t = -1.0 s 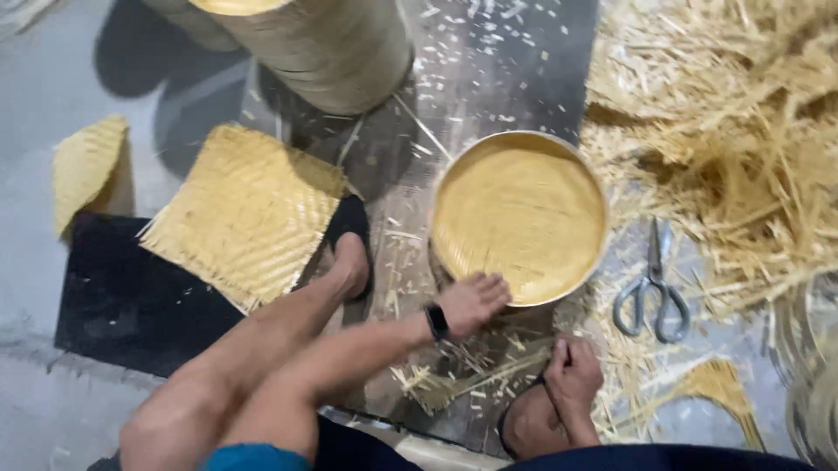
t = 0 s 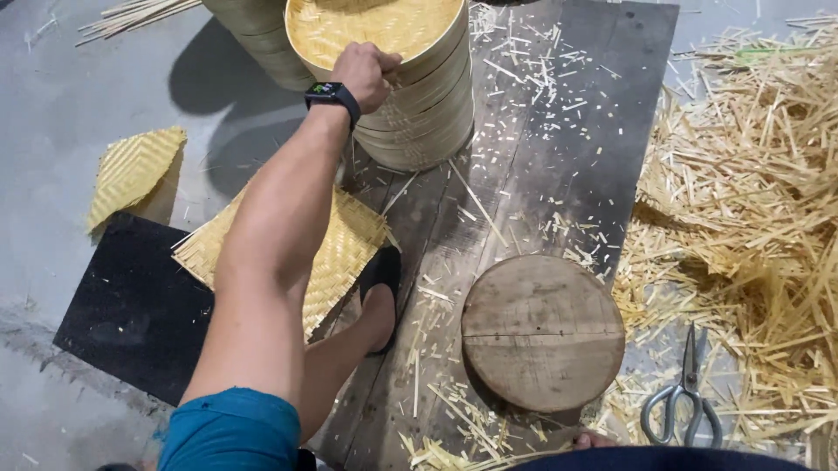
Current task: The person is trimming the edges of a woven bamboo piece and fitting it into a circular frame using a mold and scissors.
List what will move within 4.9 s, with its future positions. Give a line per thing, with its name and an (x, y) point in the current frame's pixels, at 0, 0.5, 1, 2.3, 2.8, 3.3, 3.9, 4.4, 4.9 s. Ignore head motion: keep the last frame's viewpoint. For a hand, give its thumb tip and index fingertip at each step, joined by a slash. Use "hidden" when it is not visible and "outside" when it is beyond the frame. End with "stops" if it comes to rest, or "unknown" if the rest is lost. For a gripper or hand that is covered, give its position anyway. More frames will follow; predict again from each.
square woven bamboo mat: (288, 249) (282, 246) (401, 224) (590, 321) (548, 301) (553, 300) (556, 323) (556, 333) (556, 333)
thin bamboo hoop: hidden hidden hidden hidden hidden outside outside (662, 313) (608, 310)
left hand: (390, 72)/(398, 63) (336, 275)/(317, 248) (359, 267)/(375, 254) (518, 365)/(519, 360) (471, 285)/(455, 268) (515, 352)/(538, 297) (543, 363)/(547, 294) (534, 243)/(551, 259) (496, 239)/(512, 258)

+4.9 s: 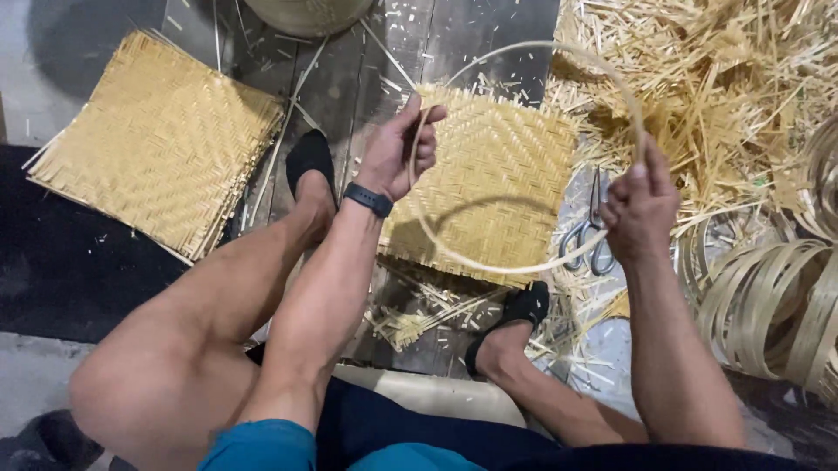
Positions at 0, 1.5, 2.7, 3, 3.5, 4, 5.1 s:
thin bamboo hoop: (526, 157) (461, 313) (495, 194) (489, 179) (477, 193) (474, 176) (477, 217)
left hand: (407, 102)/(427, 121) (396, 189)/(414, 262) (397, 138)/(397, 160) (397, 146)/(410, 140) (404, 181)/(395, 174) (402, 165)/(397, 151) (413, 194)/(409, 186)
right hand: (622, 166)/(625, 135) (412, 251)/(434, 234) (623, 201)/(615, 176) (586, 207)/(604, 176) (555, 201)/(554, 168) (545, 190)/(552, 181) (553, 225)/(555, 229)

